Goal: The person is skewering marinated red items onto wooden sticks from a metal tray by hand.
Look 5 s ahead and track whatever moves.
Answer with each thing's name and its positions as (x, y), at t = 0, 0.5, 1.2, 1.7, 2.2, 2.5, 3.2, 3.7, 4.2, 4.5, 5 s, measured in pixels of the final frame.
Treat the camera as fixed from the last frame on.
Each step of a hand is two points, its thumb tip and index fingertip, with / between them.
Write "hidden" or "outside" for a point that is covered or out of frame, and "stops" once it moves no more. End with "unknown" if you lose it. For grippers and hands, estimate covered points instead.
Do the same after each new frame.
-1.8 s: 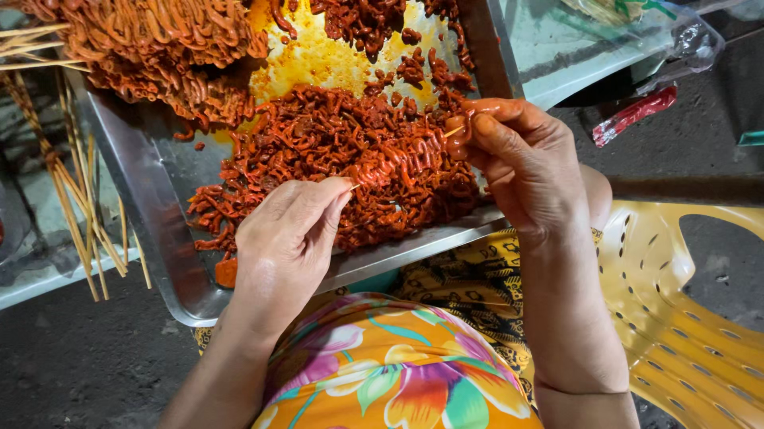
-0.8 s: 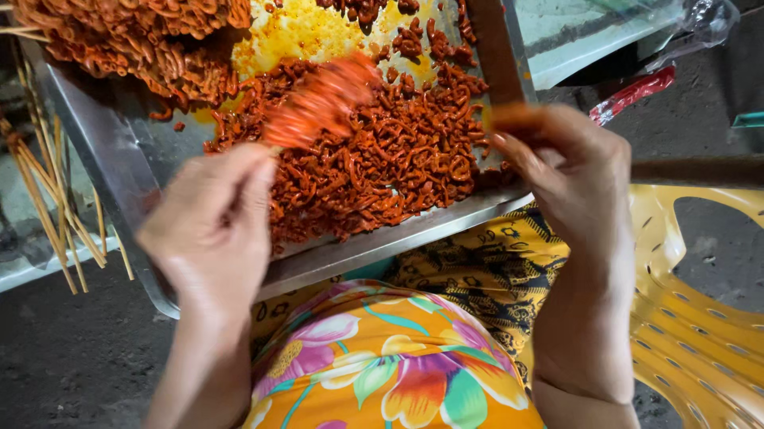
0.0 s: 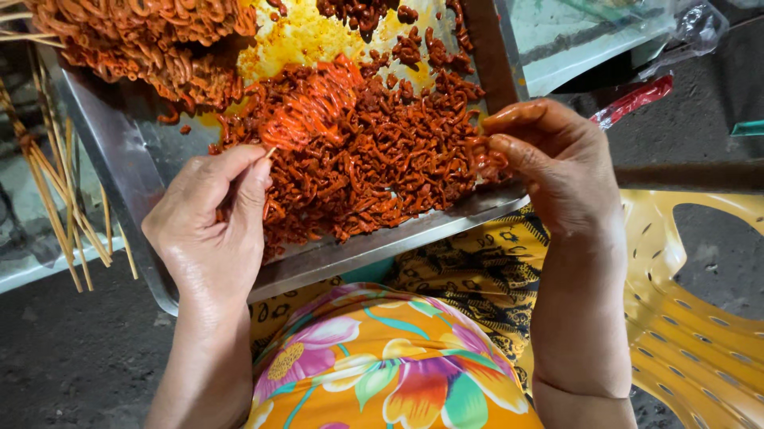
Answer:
wooden skewer with red marinated intestines: (310, 105) (321, 108) (340, 103) (380, 120) (378, 124) (388, 141) (406, 154) (406, 157) (410, 165) (407, 161) (403, 157)
red marinated intestine piece: (480, 149) (467, 126) (468, 102) (477, 109) (480, 102) (480, 97) (471, 113) (471, 116) (469, 128) (462, 123) (450, 116)
left hand: (264, 158)/(257, 158) (269, 159)/(261, 152) (295, 164)/(285, 153) (322, 174)/(315, 164) (324, 179)/(317, 166) (329, 194)/(325, 180) (342, 210)/(341, 193) (342, 210)/(338, 193) (343, 215)/(342, 197) (336, 211)/(336, 193) (331, 211)/(331, 193)
right hand: (503, 140)/(502, 122) (480, 134)/(484, 108) (485, 115)/(474, 85) (495, 112)/(497, 76) (492, 126)/(488, 70) (490, 111)/(496, 71) (494, 101)/(484, 84) (496, 106)/(483, 85) (492, 115)/(477, 95) (486, 119)/(459, 93) (479, 116)/(486, 93)

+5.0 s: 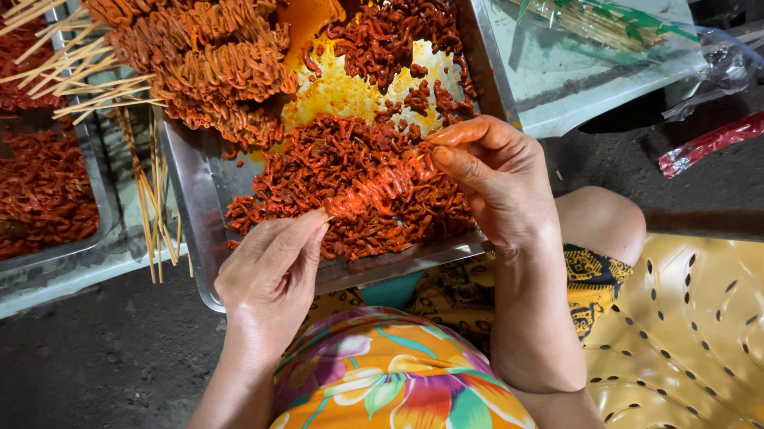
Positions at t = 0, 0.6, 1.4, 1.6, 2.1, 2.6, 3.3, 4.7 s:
wooden skewer with red marinated intestines: (377, 188) (379, 190) (398, 180) (399, 178) (392, 184) stops
left hand: (320, 225)/(316, 212) (319, 227)/(318, 211) (343, 222)/(338, 208) (346, 223)/(341, 209) (339, 223)/(334, 212) (336, 226)/(333, 212) (345, 233)/(345, 213) (346, 224)/(343, 205)
right hand: (445, 158)/(450, 140) (441, 165)/(447, 144) (468, 136)/(463, 117) (464, 133)/(450, 130) (465, 144)/(465, 133) (456, 157)/(457, 137) (449, 159)/(444, 148) (438, 164)/(440, 143)

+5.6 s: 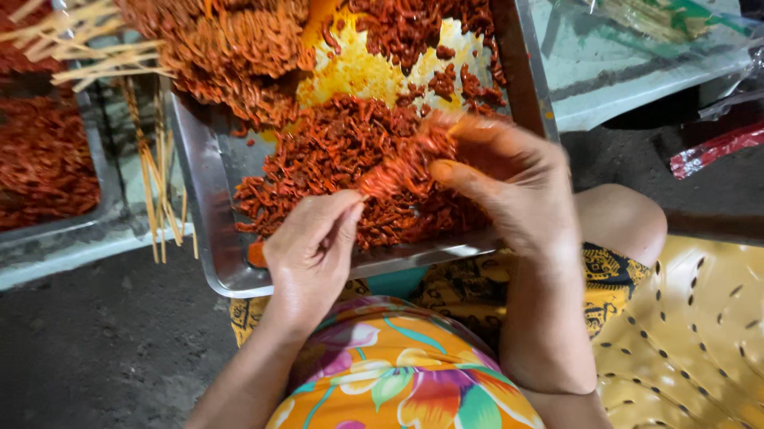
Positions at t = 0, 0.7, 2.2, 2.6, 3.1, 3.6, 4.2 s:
wooden skewer with red marinated intestines: (405, 162) (350, 143) (351, 147) (326, 137) (329, 141) (360, 158) (398, 180)
red marinated intestine piece: hidden hidden hidden hidden (479, 132) (476, 148) (463, 153)
left hand: (359, 205)/(355, 197) (312, 193)/(306, 186) (310, 196)/(303, 192) (292, 191)/(288, 190) (294, 193)/(288, 192) (317, 202)/(311, 194) (347, 217)/(339, 205)
right hand: (452, 168)/(470, 124) (525, 159)/(518, 142) (492, 184)/(484, 161) (499, 166)/(497, 158) (493, 140)/(485, 136) (495, 143)/(503, 126) (493, 143)/(489, 133)

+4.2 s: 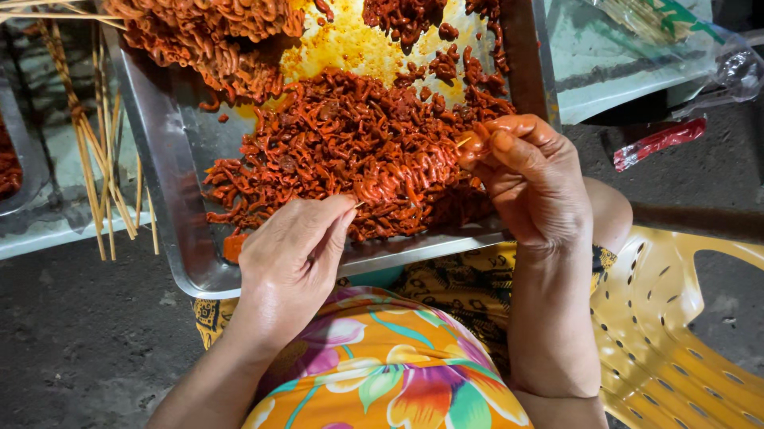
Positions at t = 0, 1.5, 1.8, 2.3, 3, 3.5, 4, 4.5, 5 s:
wooden skewer with red marinated intestines: (408, 174) (412, 167) (410, 166) (314, 126) (322, 127) (323, 126) (397, 175) (418, 188) (414, 183)
red marinated intestine piece: (473, 147) (452, 140) hidden hidden hidden hidden hidden hidden hidden
red marinated intestine piece: hidden hidden hidden hidden hidden (494, 196) (472, 167) (477, 160) (466, 149)
left hand: (352, 214)/(346, 201) (351, 209)/(352, 190) (352, 208)/(348, 193) (277, 183)/(271, 180) (278, 180)/(272, 179) (280, 183)/(274, 184) (339, 215)/(335, 204) (364, 224)/(360, 209) (359, 219)/(355, 207)
right hand: (507, 138)/(503, 127) (474, 151)/(478, 134) (503, 137)/(496, 103) (519, 208)/(506, 174) (506, 215)/(510, 200) (503, 201)/(500, 185) (498, 162)/(502, 142) (505, 148)/(503, 137) (493, 153)/(491, 123)

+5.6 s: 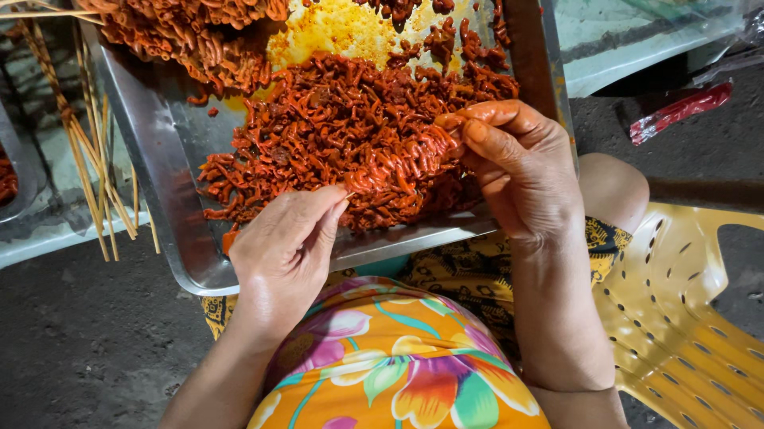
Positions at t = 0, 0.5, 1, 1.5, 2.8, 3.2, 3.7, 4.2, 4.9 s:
wooden skewer with red marinated intestines: (399, 163) (403, 161) (399, 158) (406, 150) (301, 110) (309, 113) (326, 119) stops
left hand: (343, 201)/(337, 190) (350, 207)/(344, 193) (349, 206)/(343, 193) (354, 202)/(348, 188) (268, 185)/(265, 179) (271, 184)/(269, 180) (283, 186)/(275, 182) stops
right hand: (479, 129)/(483, 116) (465, 134)/(475, 126) (428, 158)/(433, 110) (420, 165)/(419, 106) (460, 159)/(456, 139) (462, 146)/(465, 124) (488, 142)/(492, 125) (461, 142)/(447, 128) (474, 148)/(475, 134)

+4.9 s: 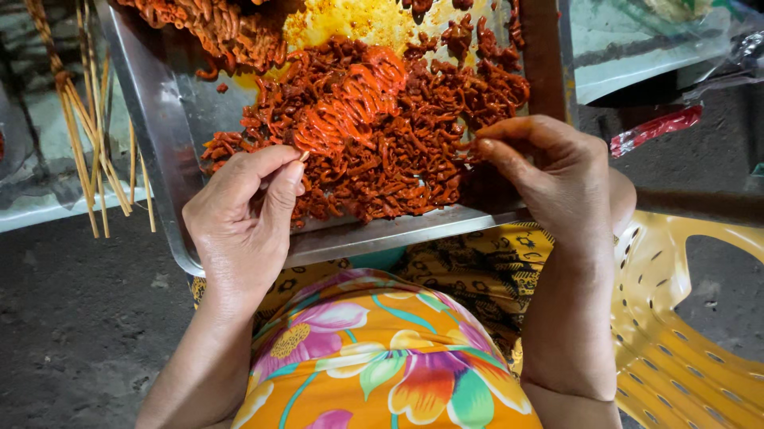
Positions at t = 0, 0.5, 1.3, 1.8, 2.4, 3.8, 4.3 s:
wooden skewer with red marinated intestines: (349, 101) (351, 101) (398, 145) (409, 148) (406, 147) (411, 145) (415, 147)
red marinated intestine piece: (470, 150) (475, 144) (482, 133) (471, 124) (466, 115) (467, 104) (474, 96)
left hand: (299, 166)/(290, 154) (300, 164)/(292, 153) (339, 189)/(336, 177) (348, 190)/(344, 178) (347, 191)/(343, 177) (352, 192)/(348, 180) (354, 194)/(350, 183)
right hand: (487, 141)/(488, 127) (496, 149)/(501, 114) (512, 132)/(513, 117) (499, 132)/(498, 114) (492, 123)/(491, 106) (498, 114)/(483, 109) (495, 114)/(498, 95)

